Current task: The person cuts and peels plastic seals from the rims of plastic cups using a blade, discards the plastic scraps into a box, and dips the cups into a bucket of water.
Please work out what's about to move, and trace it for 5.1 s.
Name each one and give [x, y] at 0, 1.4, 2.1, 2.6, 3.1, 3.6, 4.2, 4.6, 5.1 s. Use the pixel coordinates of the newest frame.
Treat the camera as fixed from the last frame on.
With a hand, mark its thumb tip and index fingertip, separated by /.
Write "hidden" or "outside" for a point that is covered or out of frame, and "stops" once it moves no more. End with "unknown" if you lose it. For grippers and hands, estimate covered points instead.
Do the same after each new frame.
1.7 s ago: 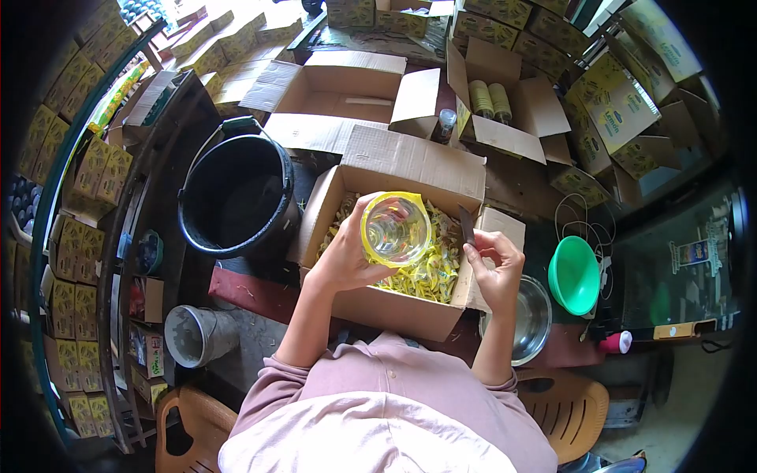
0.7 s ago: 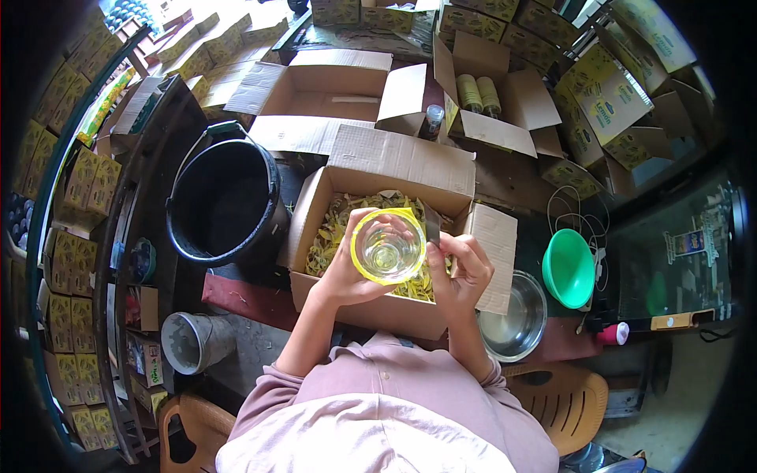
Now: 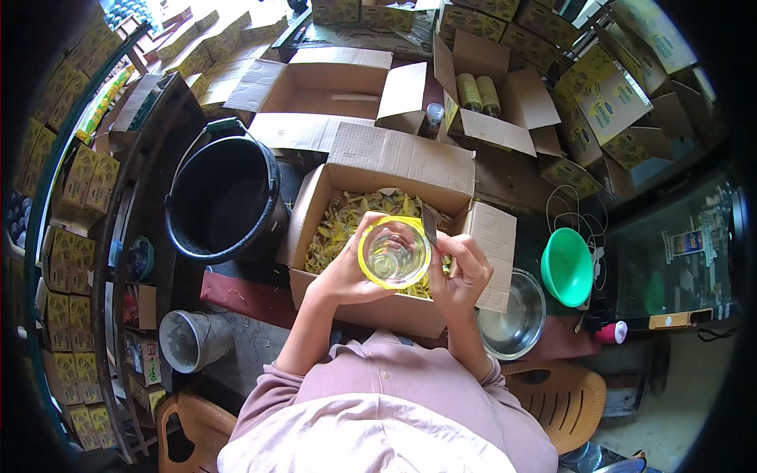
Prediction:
small metal blade: [429, 228] [433, 234] [438, 231] [438, 234] [443, 229] [438, 235] [438, 232] [440, 230] [444, 235]
left hand: [405, 286]/[396, 220] [406, 273]/[394, 219] [417, 276]/[399, 219] [414, 286]/[402, 221] [415, 285]/[408, 221] [406, 264]/[391, 208] [409, 271]/[393, 212] [411, 275]/[395, 214] [409, 280]/[399, 219]
right hand: [431, 248]/[434, 235] [430, 252]/[435, 238] [434, 251]/[441, 239] [433, 258]/[439, 243] [440, 250]/[446, 239] [432, 256]/[440, 244] [433, 253]/[439, 239] [436, 256]/[441, 241] [437, 257]/[445, 250]

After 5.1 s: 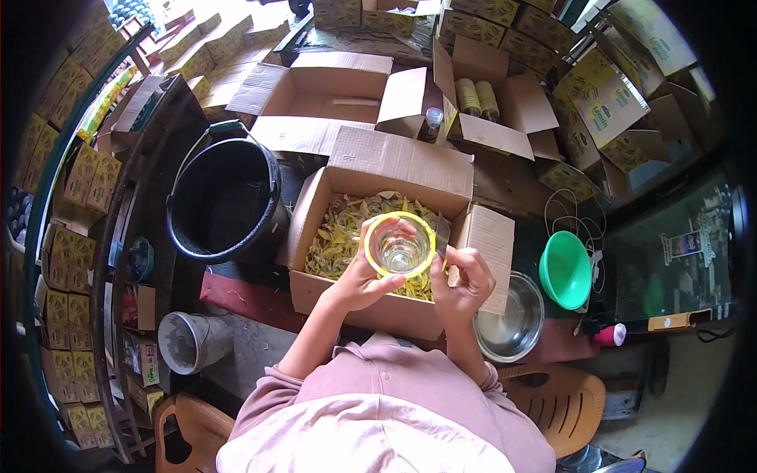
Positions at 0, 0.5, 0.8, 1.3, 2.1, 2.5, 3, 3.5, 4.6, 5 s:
clear plastic cup stack with yellow rim: [400, 247] [404, 255] [405, 255] [400, 255] [396, 246] [399, 258] [396, 249] [392, 250] [395, 259] [400, 263]
left hand: [408, 279]/[398, 220] [408, 290]/[407, 231] [408, 288]/[408, 231] [411, 291]/[406, 228] [419, 271]/[399, 222] [414, 285]/[403, 235] [410, 272]/[389, 218] [414, 277]/[384, 219] [411, 288]/[386, 225] [413, 293]/[394, 226]

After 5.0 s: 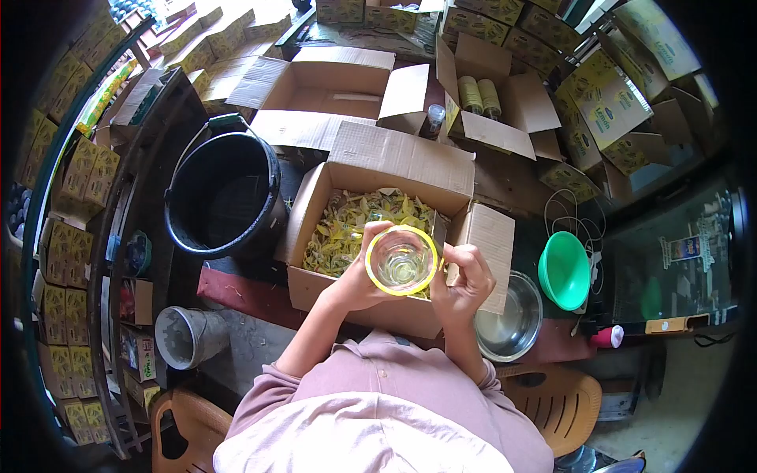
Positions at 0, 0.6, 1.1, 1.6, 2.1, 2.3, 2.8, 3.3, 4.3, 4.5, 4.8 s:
clear plastic cup stack with yellow rim: [401, 261] [395, 261] [390, 255] [401, 257] [395, 244] [397, 246] [397, 249] [396, 256] [388, 257] stops
small metal blade: [439, 236] [432, 240] [427, 238] [437, 230] [434, 236] [435, 237] [439, 235] [434, 237] [425, 239] stops
left hand: [413, 292]/[395, 223] [405, 297]/[397, 226] [412, 285]/[401, 228] [413, 288]/[401, 221] [411, 271]/[397, 212] [414, 277]/[402, 216] [413, 279]/[407, 225] [407, 290]/[409, 233] [399, 290]/[406, 235] [400, 294]/[410, 239] [396, 296]/[408, 244]

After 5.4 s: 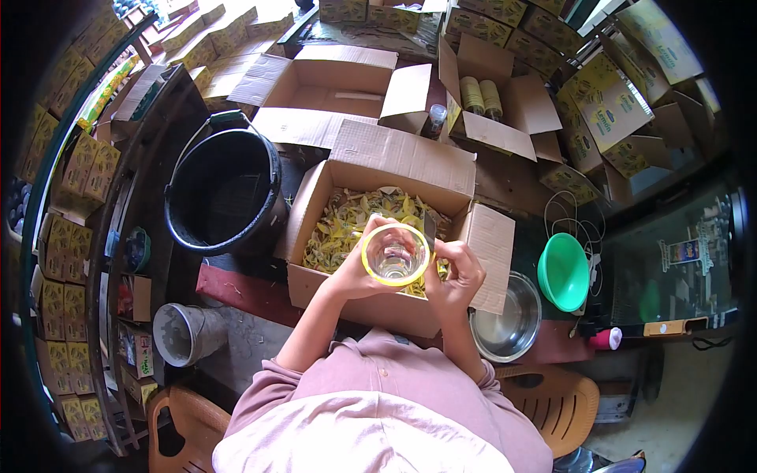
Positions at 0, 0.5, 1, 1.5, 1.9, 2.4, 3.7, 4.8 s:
left hand: [410, 286]/[401, 233] [409, 275]/[407, 230] [404, 276]/[403, 226] [402, 270]/[393, 216] [405, 286]/[398, 223] [403, 260]/[396, 215] [406, 283]/[411, 234] [402, 291]/[411, 239]

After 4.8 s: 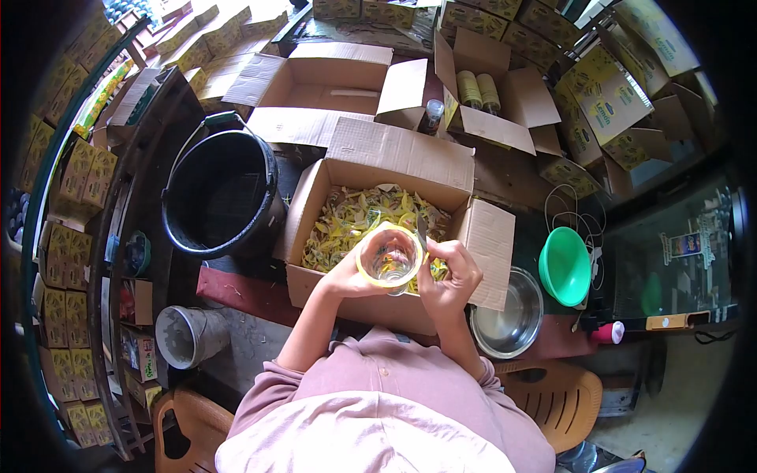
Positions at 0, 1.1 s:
clear plastic cup stack with yellow rim: [390, 259] [368, 258]
left hand: [401, 291]/[409, 239] [357, 271]/[380, 226]
right hand: [425, 255]/[428, 244] [428, 248]/[446, 209]

